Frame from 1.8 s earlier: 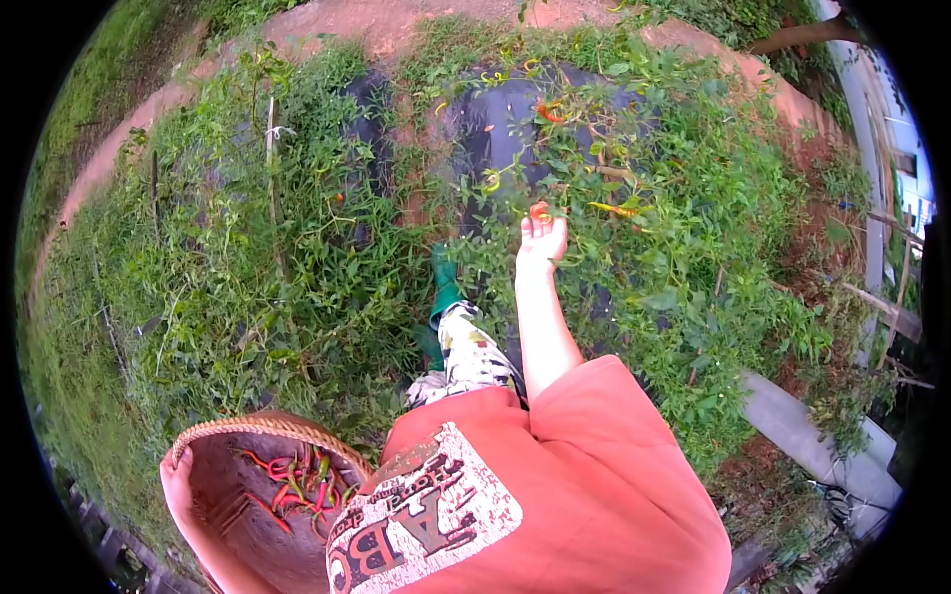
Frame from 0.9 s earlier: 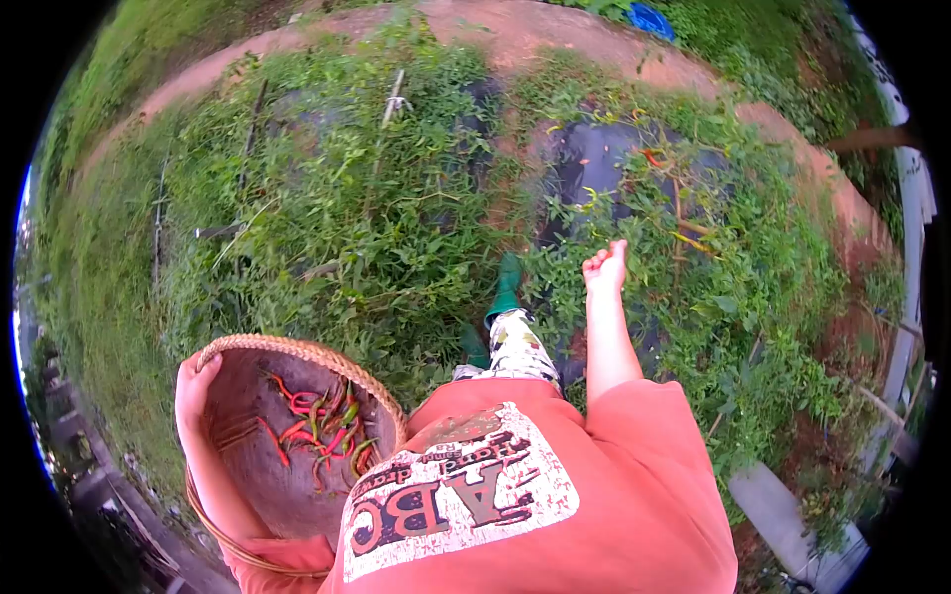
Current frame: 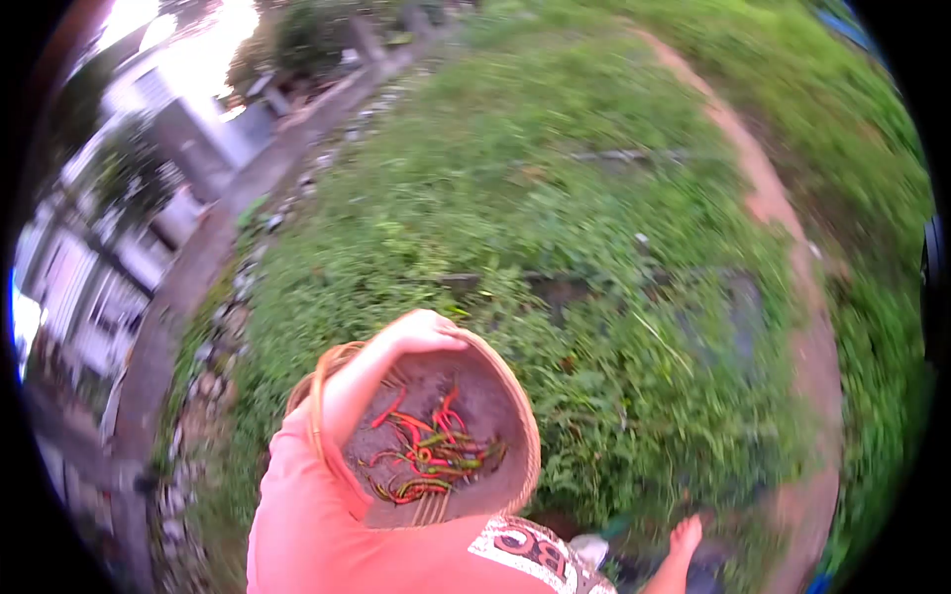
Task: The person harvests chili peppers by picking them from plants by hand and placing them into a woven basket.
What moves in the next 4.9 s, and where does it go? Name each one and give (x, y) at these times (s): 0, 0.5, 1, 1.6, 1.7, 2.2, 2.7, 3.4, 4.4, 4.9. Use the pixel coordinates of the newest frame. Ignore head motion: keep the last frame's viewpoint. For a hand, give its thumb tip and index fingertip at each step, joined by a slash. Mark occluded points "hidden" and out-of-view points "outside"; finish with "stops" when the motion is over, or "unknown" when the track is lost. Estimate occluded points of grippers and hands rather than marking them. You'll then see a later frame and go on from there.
woven basket: (428, 431) (424, 441) (405, 422) (478, 425) (495, 425) (629, 418) (794, 410) (869, 458) (858, 528) (818, 557)
yellow-orange chili pepper: hidden hidden (655, 501) (718, 492) (694, 533) hidden hidden hidden hidden hidden
left hand: (463, 346)/(458, 336) (440, 358)/(431, 355) (433, 339)/(432, 339) (538, 321)/(534, 322) (574, 329)/(569, 329) (731, 326)/(718, 325) (880, 347)/(867, 343) unknown
right hand: (695, 513)/(690, 508) (676, 469)/(676, 470) (672, 485)/(675, 480) (753, 481)/(754, 471) (719, 510)/(720, 494) outside outside outside unknown

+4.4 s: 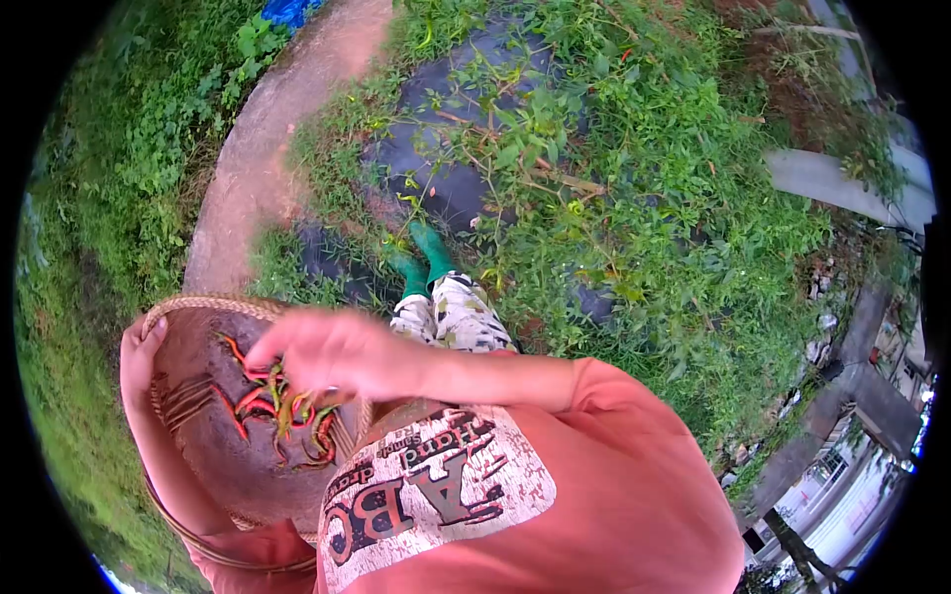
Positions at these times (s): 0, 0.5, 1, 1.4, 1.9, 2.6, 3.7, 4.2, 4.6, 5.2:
woven basket: (250, 413) (292, 352) (308, 309) (319, 290) (318, 293) (314, 304) (294, 336) (282, 352) (276, 342) (289, 340)
thin red chili pepper: hidden hidden hidden (493, 229) (513, 243) (506, 210) (455, 238) hidden hidden hidden
left hand: (160, 319)/(169, 313) (229, 277)/(227, 278) (252, 265)/(249, 266) (267, 246)/(265, 244) (267, 250)/(267, 246) (261, 257)/(260, 252) (250, 269)/(246, 267) (240, 274)/(235, 275) (231, 289)/(227, 282) (228, 281)/(228, 273)
right hand: (295, 372)/(263, 364) (517, 225)/(517, 216) (496, 188)/(498, 190) (510, 194)/(507, 197) (508, 196)/(504, 205) (500, 180)/(505, 183) (471, 239)/(467, 237) (307, 393)/(280, 390) (408, 154)/(407, 153) (430, 154)/(424, 155)

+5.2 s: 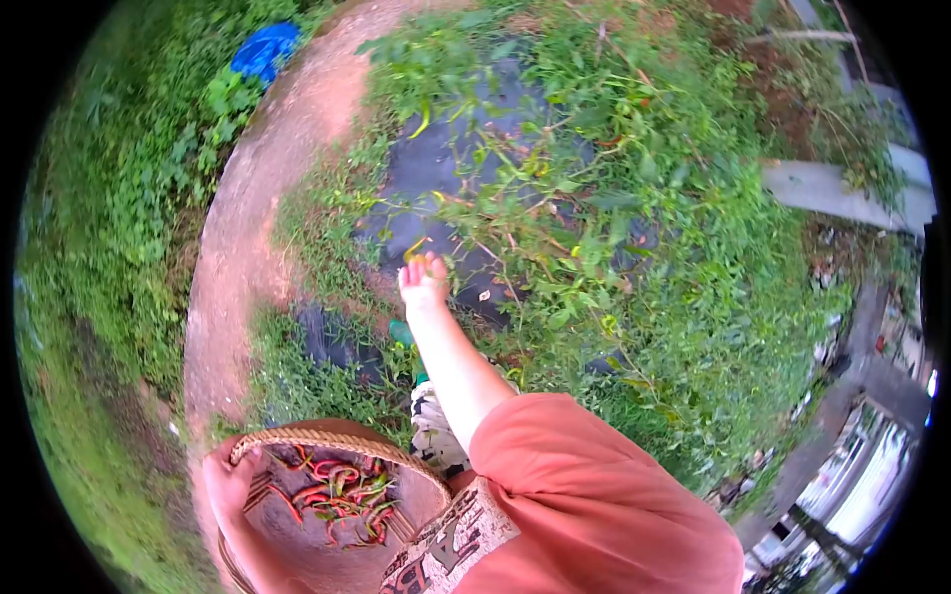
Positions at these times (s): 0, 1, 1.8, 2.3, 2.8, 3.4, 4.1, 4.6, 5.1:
woven basket: (334, 505) (328, 543) (103, 386) (60, 198) hidden outside outside outside outside
red and green chili pepper: (648, 104) (648, 104) (648, 104) (648, 104) (648, 104) (648, 104) (698, 102) (664, 39) (643, 18)
left hand: (253, 455)/(249, 442) (211, 465)/(208, 456) (45, 327)/(53, 324) unknown
right hand: (438, 257)/(431, 256) (495, 349)/(485, 333) (268, 202)/(266, 190) outside (648, 38)/(650, 50) (655, 92)/(653, 114) (708, 108)/(704, 119) (687, 64)/(685, 64) (663, 58)/(664, 60)

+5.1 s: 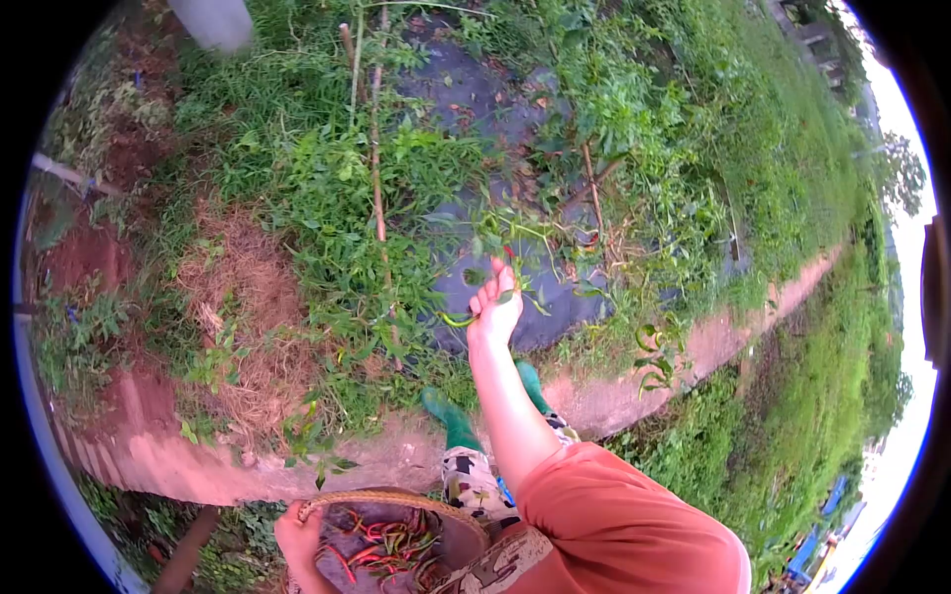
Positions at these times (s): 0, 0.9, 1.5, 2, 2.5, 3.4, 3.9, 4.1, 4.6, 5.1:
woven basket: (386, 546) (458, 471) (466, 460) (498, 390) (534, 404) (557, 407) (597, 397) (567, 403) (576, 394) (571, 377)
red and green chili pepper: (459, 319) hidden hidden hidden hidden (581, 326) (602, 327) hidden hidden hidden
small red chili pepper: (508, 254) hidden hidden (555, 293) (561, 294) (573, 296) (572, 311) (571, 317) (570, 332) (562, 317)
left hand: (318, 516)/(309, 511) (420, 430)/(413, 418) (444, 407)/(430, 393) (539, 334)/(515, 304) (580, 330)/(574, 304) (545, 314)/(536, 303) (597, 310)/(585, 308) (587, 318)/(586, 329) (579, 303)/(574, 308) (562, 297)/(559, 302)
right hand: (511, 269)/(495, 264) (491, 215)/(495, 206) (533, 224)/(528, 221) (555, 277)/(555, 273) (562, 278)/(559, 274) (579, 327)/(575, 317) (608, 323)/(604, 323) (612, 347)/(614, 335) (626, 401)/(623, 396) (649, 404)/(641, 390)

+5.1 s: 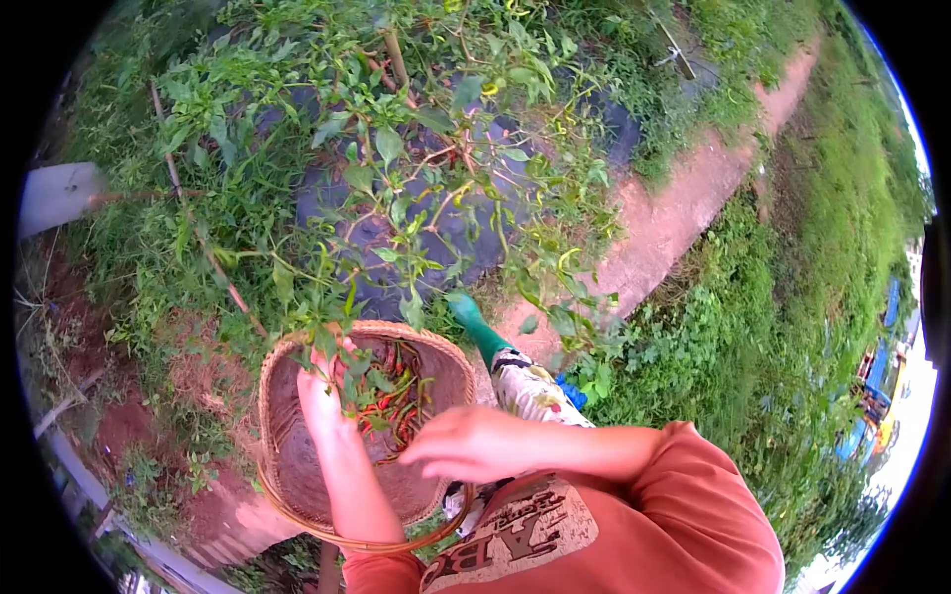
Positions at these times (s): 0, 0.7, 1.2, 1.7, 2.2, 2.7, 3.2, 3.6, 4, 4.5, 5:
woven basket: (369, 428) (354, 442) (391, 451) (419, 405) (486, 258) (515, 308) (504, 267) (470, 232) (475, 233) (475, 231) (494, 210)
small dark red chili pepper: hidden hidden hidden hidden hidden hidden (332, 90) (311, 97) (348, 91) (395, 86) (442, 85)
left hand: (316, 344)/(331, 337) (251, 419)/(225, 427) (313, 460)/(315, 466) (354, 424)/(353, 428) (415, 295)/(406, 302) (486, 357)/(452, 362) (464, 310)/(445, 318) (451, 271)/(433, 273) (452, 283)/(434, 289) (452, 278)/(432, 286) (447, 243)/(431, 248)
right hand: (437, 475)/(417, 460) (444, 316)/(431, 316) (357, 200)/(349, 202) (380, 62)/(374, 65) (381, 84)/(378, 88) (410, 90)/(408, 96) (350, 97)/(344, 100) (314, 95)/(309, 96) (308, 94)/(302, 95) (328, 94)/(325, 91) (447, 65)/(445, 70)

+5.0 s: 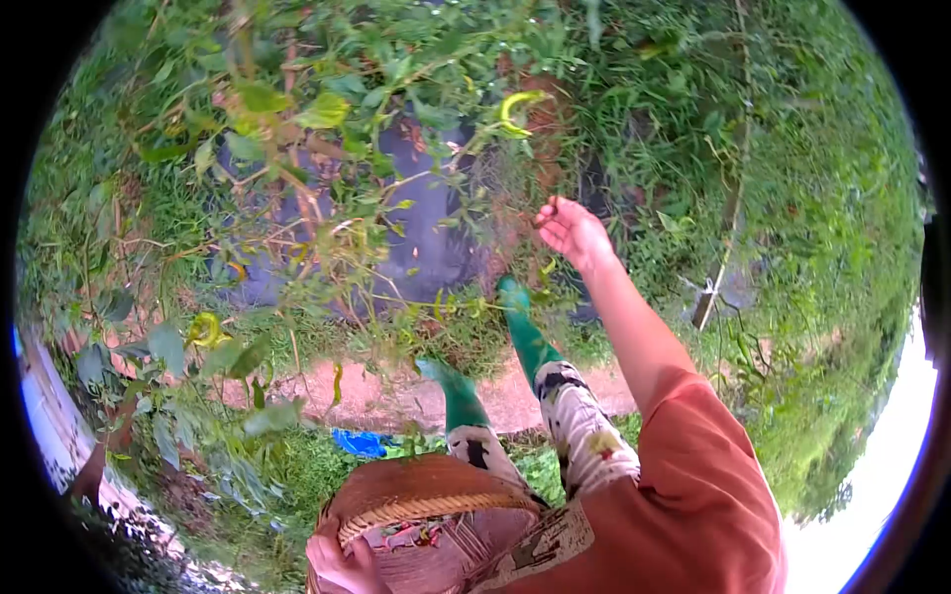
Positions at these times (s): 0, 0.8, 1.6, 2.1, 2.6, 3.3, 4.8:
woven basket: (428, 527) (478, 564) outside outside hidden hidden (715, 17)
left hand: (355, 530)/(335, 522) outside outside unknown
right hand: (562, 201)/(554, 202) (651, 339)/(645, 330) (623, 479)/(619, 468) (821, 510)/(827, 498) (791, 91)/(769, 80) (790, 46)/(773, 38) (820, 102)/(806, 95)

